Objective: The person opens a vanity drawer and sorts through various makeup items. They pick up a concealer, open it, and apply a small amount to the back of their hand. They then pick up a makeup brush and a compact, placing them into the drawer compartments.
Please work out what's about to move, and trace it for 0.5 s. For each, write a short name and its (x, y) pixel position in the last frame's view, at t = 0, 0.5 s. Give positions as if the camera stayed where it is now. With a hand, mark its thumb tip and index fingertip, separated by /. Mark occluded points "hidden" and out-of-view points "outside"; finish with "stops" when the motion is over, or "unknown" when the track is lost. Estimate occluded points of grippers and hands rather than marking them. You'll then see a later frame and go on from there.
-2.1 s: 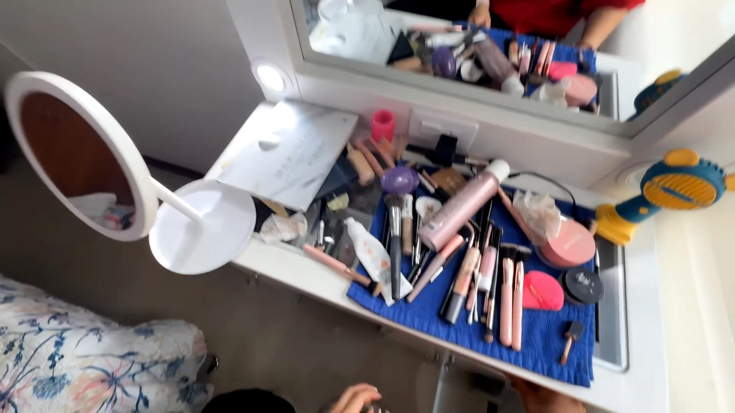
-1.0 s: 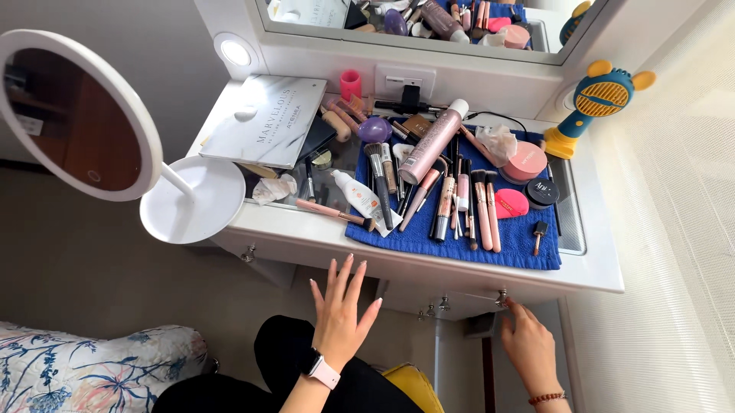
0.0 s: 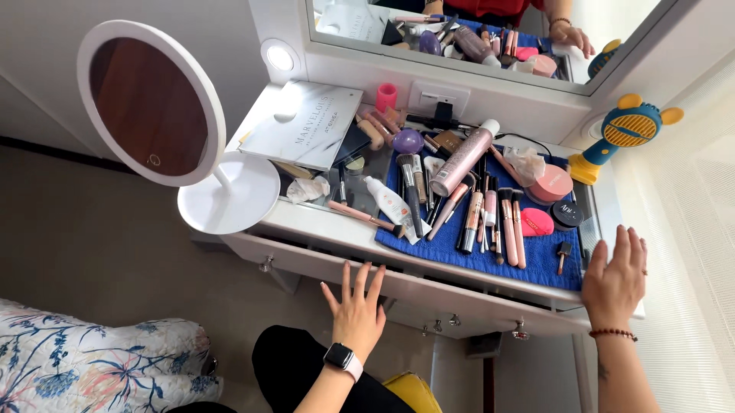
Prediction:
right hand: (607, 247)/(619, 231) (586, 242)/(585, 233)

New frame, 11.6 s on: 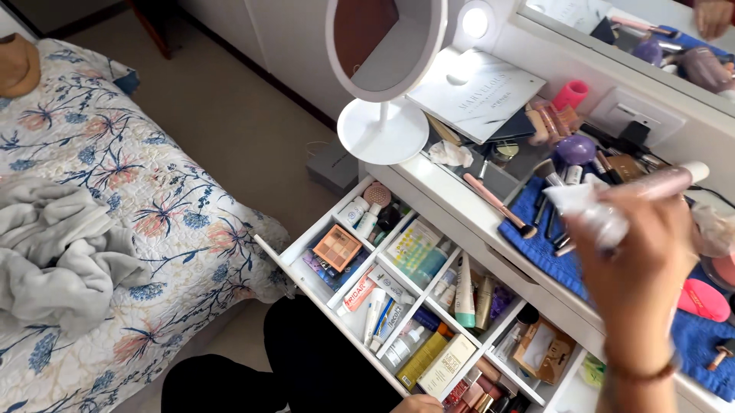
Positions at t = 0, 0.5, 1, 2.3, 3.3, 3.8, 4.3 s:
white divided drawer with knobs, holding tubes and lipsticks: (442, 321) (442, 321) (442, 321) (478, 325) (476, 393) stops
white divided drawer holding foundations and pencils: (508, 264) (508, 264) (508, 264) (508, 264) (471, 278) (463, 302) (441, 292)
white cream tube with orange print: (588, 211) (377, 289) (396, 290) (396, 290) (396, 290) hidden hidden
beige concealer tube with gray cap: (631, 261) (631, 261) (631, 261) (631, 261) (631, 261) (606, 279) (639, 272)
right hand: (579, 214)/(603, 198) (393, 328)/(360, 316) (578, 273)/(566, 261) (504, 409)/outside (500, 321)/(493, 304) (574, 285)/(573, 304) (634, 292)/(632, 308)

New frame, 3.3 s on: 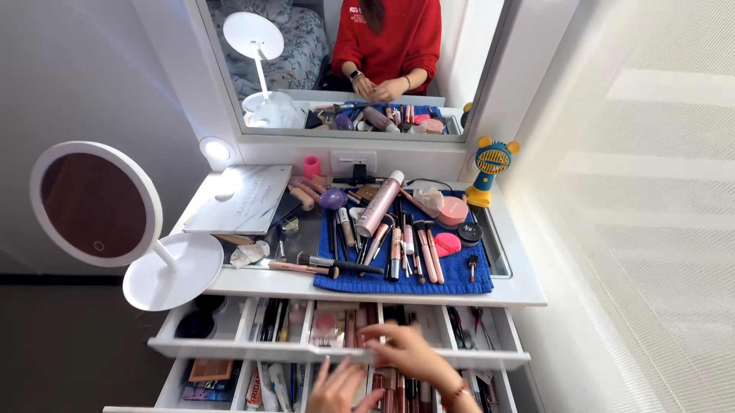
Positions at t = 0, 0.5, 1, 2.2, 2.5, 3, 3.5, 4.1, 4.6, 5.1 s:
white divided drawer holding foundations and pencils: (339, 328) (350, 350) (328, 357) (333, 366) (340, 355) (347, 336) (346, 339) (336, 335) (333, 339) (338, 351)
beige concealer tube with gray cap: (395, 254) (405, 266) (414, 250) (458, 346) (458, 346) (458, 346) (458, 346) (458, 346) (458, 346) hidden
right hand: (370, 345)/(362, 335) (403, 279)/(413, 292) (429, 260)/(436, 270) (477, 386)/(473, 374) (479, 370)/(477, 361) (491, 337)/(490, 322) (489, 326)/(495, 306) (469, 321)/(475, 281) (454, 309)/(462, 276) (439, 324)/(434, 294)

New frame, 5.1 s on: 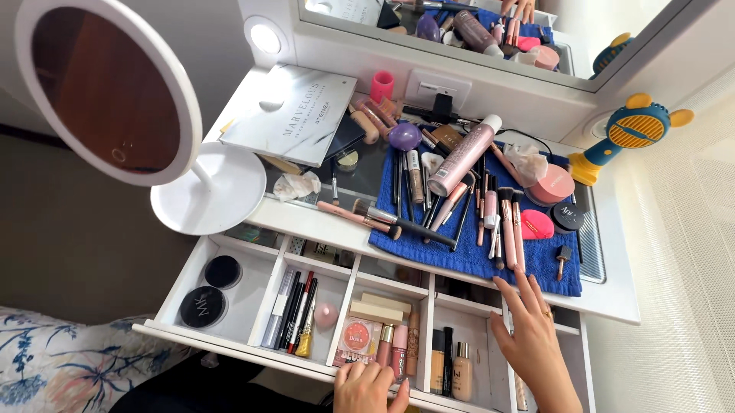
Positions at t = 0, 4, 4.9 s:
white divided drawer holding foundations and pencils: (377, 324) (413, 346) (388, 365)
left hand: (405, 383)/(387, 386) outside outside
right hand: (494, 317)/(495, 283) outside outside

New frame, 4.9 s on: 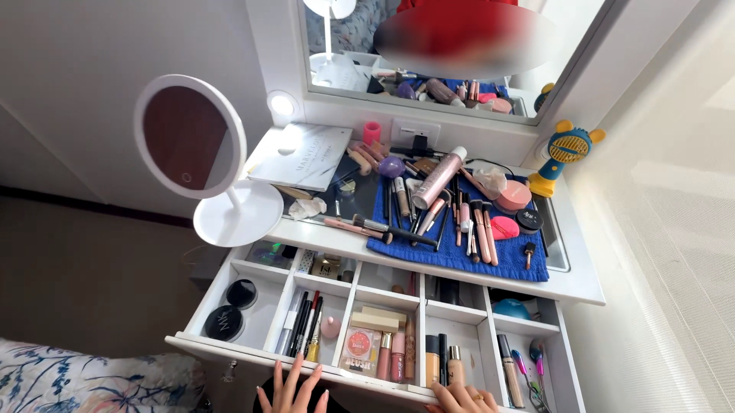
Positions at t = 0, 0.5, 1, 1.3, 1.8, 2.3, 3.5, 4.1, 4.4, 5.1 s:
concealer applicator wand with black cap: (528, 254) (528, 254) (528, 254) (528, 254) (525, 262) (542, 235) (505, 206) (513, 201) (519, 214) outside
small beige concealer bottle: hidden hidden hidden hidden hidden hidden hidden hidden (392, 225) outside
left hand: (328, 393)/(324, 369) (326, 381)/(316, 364) (321, 380)/(316, 367) (340, 387)/(322, 373) (329, 386)/(323, 379) (330, 388)/(321, 385) (385, 168)/(385, 166) (401, 132)/(387, 153) (394, 229)/(399, 230) outside/(323, 402)
right hand: (424, 398)/(436, 385) (420, 405)/(428, 389) (423, 409)/(426, 390) (430, 408)/(429, 410) (522, 245)/(538, 253) (552, 235)/(550, 242) (516, 247)/(514, 237) (511, 244)/(509, 238) (520, 248)/(525, 245) outside

